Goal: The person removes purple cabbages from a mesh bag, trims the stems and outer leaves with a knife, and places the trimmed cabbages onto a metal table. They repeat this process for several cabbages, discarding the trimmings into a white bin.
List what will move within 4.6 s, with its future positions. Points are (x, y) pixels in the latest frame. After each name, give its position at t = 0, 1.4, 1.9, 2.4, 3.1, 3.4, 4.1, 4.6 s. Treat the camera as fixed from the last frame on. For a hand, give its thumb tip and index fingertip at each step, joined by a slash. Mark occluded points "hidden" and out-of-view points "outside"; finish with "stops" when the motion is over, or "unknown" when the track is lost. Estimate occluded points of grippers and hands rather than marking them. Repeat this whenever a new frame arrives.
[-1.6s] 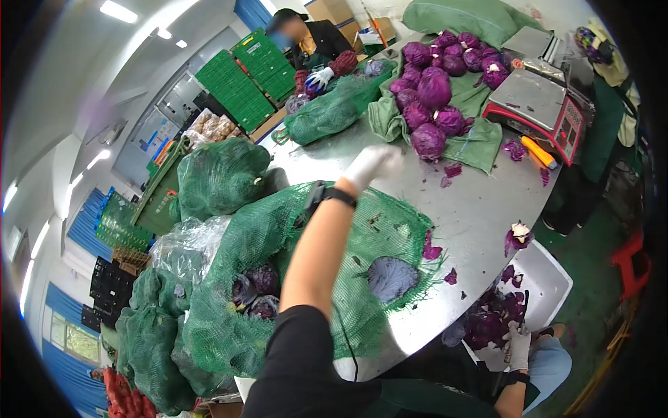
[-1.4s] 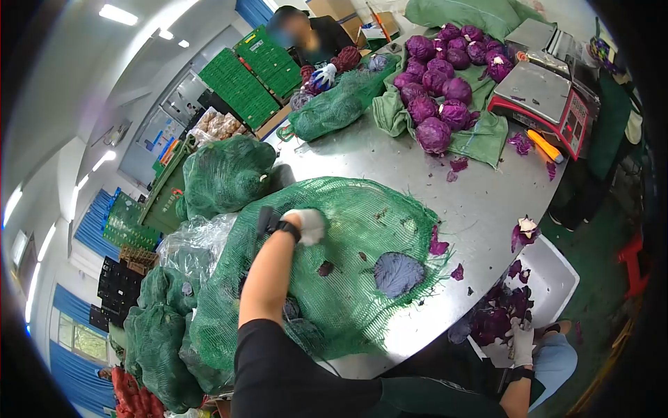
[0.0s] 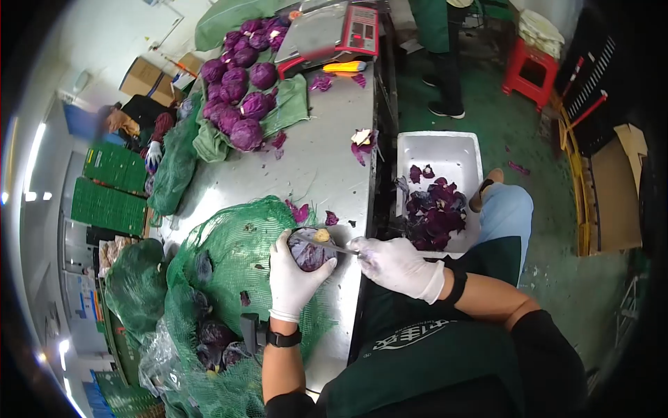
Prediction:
knife: (334, 248) (327, 256) (354, 195) (382, 205) (403, 146) (411, 123) (389, 162) (442, 176)
purple cabbage: (311, 251) (322, 271) (318, 271) (327, 259) (306, 256) outside hidden hidden
left hand: (330, 262)/(287, 231) (347, 282)/(302, 249) (335, 285)/(293, 255) (330, 292)/(307, 244) (301, 283)/(281, 244) outside outside (200, 351)/(185, 338)
right hand: (364, 259)/(354, 246) (357, 273)/(334, 237) (369, 229)/(360, 206) (397, 226)/(383, 201) (412, 215)/(401, 183) (417, 167)/(404, 149) (396, 192)/(380, 170) (448, 206)/(440, 186)

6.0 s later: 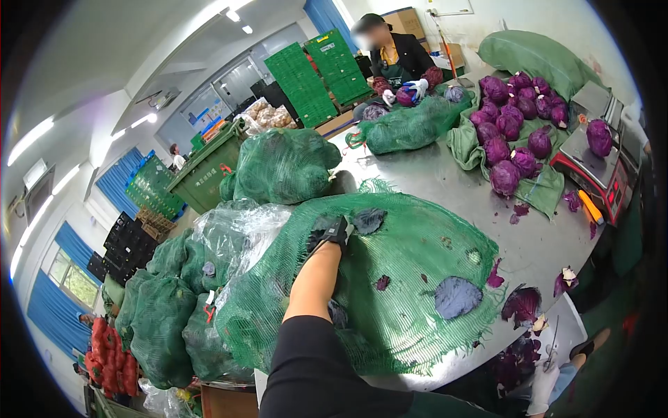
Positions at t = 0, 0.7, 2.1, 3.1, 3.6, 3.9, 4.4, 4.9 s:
knife: (552, 343) (548, 339) (555, 278) (494, 335) (498, 317) (501, 323) (510, 333) (536, 296)
purple cabbage: hidden (416, 278) (487, 321) (478, 325) (466, 342) (455, 339) (490, 330) (486, 333)
large blue-grey cabbage leaf: hidden (413, 339) (530, 306) (532, 292) (532, 292) (534, 301) hidden hidden
left hand: (349, 224)/(344, 220) (415, 305)/(421, 250) (490, 344)/(496, 299) (481, 341)/(481, 300) (471, 356)/(462, 319) (458, 357)/(457, 313) (490, 347)/(497, 302) (483, 350)/(485, 309)
right hand: (542, 364)/(550, 348) (539, 359)/(546, 344) (525, 311)/(532, 309) (494, 355)/(500, 346) (500, 335)/(511, 317) (503, 340)/(502, 330) (511, 356)/(525, 328) (537, 322)/(541, 301)

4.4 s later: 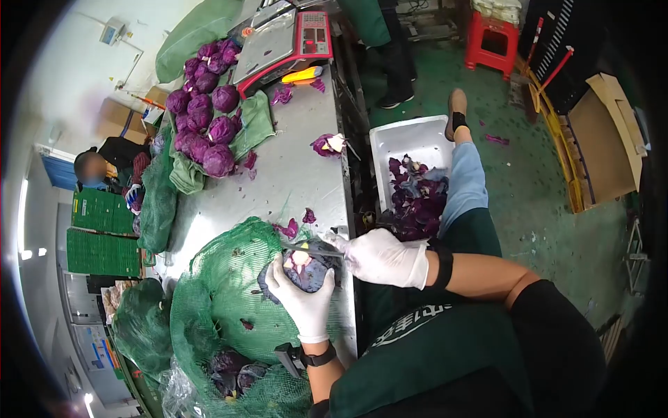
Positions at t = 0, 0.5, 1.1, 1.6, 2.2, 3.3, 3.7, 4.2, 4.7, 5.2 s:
knife: (322, 252) (312, 199) (310, 258) (307, 267) (303, 262) hidden hidden hidden (312, 223) (310, 191)
purple cabbage: (307, 271) (309, 274) (310, 280) (304, 278) (305, 266) hidden hidden hidden (301, 243) (313, 241)
left hand: (330, 274)/(279, 256) (330, 280)/(280, 269) (330, 291)/(274, 267) (329, 288)/(271, 266) (334, 270)/(278, 254) (331, 275)/(293, 237) unknown
right hand: (352, 257)/(329, 231) (342, 208)/(323, 194) (340, 267)/(311, 244) (337, 270)/(303, 251) (337, 259)/(298, 237) (375, 213)/(369, 197) unknown

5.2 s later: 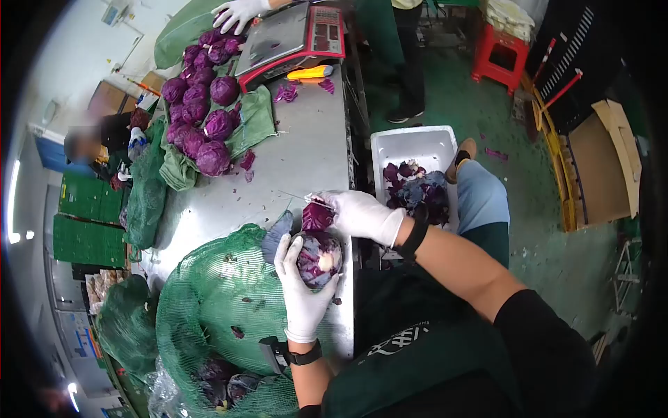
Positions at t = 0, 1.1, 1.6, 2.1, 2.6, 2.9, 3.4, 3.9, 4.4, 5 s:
knife: (313, 202) (330, 253) (323, 240) (326, 253) (327, 252) (328, 255) (345, 203) (337, 235) (353, 227) (319, 237)
purple cabbage: (317, 258) (323, 262) (322, 257) (320, 267) (323, 266) (323, 269) (321, 273) (320, 273) (319, 273) (314, 275)
left hand: (332, 277)/(296, 241) (344, 272)/(301, 244) (342, 263)/(298, 240) (342, 276)/(301, 253) (342, 274)/(300, 251) (344, 275)/(301, 253) (338, 285)/(297, 261) (345, 290)/(294, 269) (346, 290)/(292, 273) (329, 290)/(289, 278)
right hand: (332, 219)/(315, 203) (351, 266)/(333, 226) (345, 254)/(333, 233) (348, 269)/(329, 228) (351, 261)/(329, 230) (335, 266)/(324, 235) (351, 216)/(353, 218) (335, 252)/(342, 228) (362, 266)/(350, 252) (323, 259)/(327, 249)

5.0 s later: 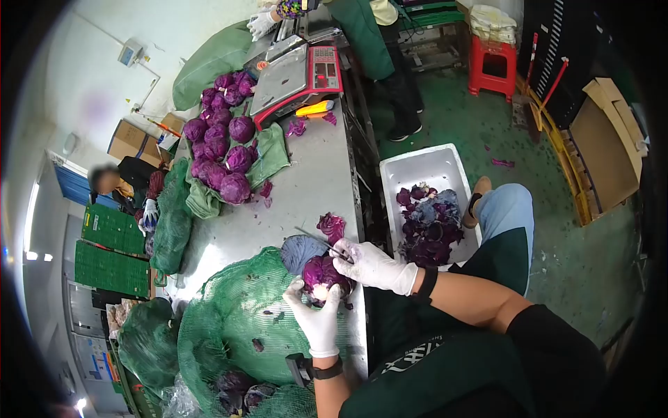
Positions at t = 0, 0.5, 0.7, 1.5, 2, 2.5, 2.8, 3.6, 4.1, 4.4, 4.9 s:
knife: (328, 246) (335, 247) (346, 254) (354, 227) (349, 240) (353, 243) (375, 232) (353, 249) (321, 266) (341, 231) (396, 202)
purple cabbage: (325, 279) (331, 285) (319, 286) (326, 295) (334, 277) (333, 282) (317, 288) (331, 285) (328, 285) (337, 292) (325, 286)
purple cabbage leaf: hidden hidden hidden hidden hidden hidden hidden hidden hidden (335, 247) (389, 223)
left hand: (339, 292)/(303, 282) (346, 301)/(309, 291) (328, 300)/(296, 287) (338, 301)/(301, 283) (345, 280)/(305, 267) (334, 285)/(306, 273) (303, 287)/(296, 283) (340, 291)/(305, 269) (336, 286)/(306, 267) (354, 303)/(318, 274) (317, 306)/(305, 275)
right hand: (332, 264)/(336, 256) (343, 272)/(345, 267) (356, 268)/(358, 266) (362, 242)/(370, 240) (351, 267)/(359, 266) (366, 271)/(367, 264) (377, 257)/(380, 247) (359, 261)/(351, 250) (355, 272)/(334, 249) (356, 250)/(346, 245) (402, 227)/(393, 216)

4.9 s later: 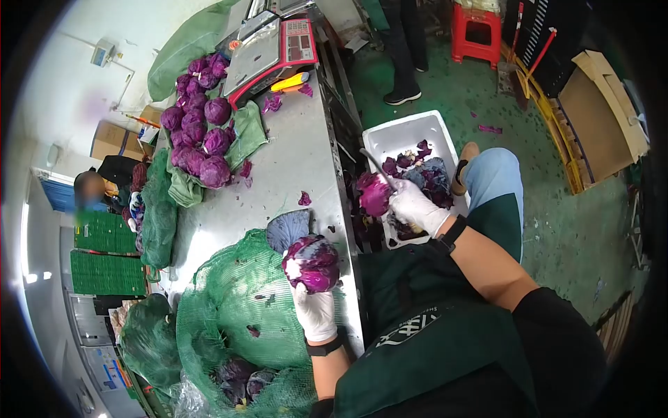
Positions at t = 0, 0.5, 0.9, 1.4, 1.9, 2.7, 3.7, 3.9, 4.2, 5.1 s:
knife: (380, 171) (323, 233) (330, 215) (320, 232) (318, 242) (322, 245) (386, 155) (368, 175) (373, 172) (380, 183)
purple cabbage: (311, 264) (321, 263) (327, 262) (317, 267) (327, 275) (311, 254) (286, 253) (276, 248) (245, 181) (194, 142)
left hand: (304, 287)/(290, 255) (334, 277)/(294, 256) (347, 281)/(299, 256) (316, 286)/(290, 257) (326, 287)/(298, 258) (307, 270)/(287, 250) (261, 261)/(284, 233) (255, 248)/(278, 224) (235, 176)/(246, 166) (252, 365)/(221, 360)
right hand: (388, 197)/(378, 186) (330, 245)/(338, 239) (336, 246)/(347, 245) (336, 250)/(327, 238) (348, 265)/(347, 256) (342, 264)/(349, 249) (399, 183)/(397, 169) (383, 197)/(375, 178) (386, 195)/(382, 188) (397, 204)/(389, 199)

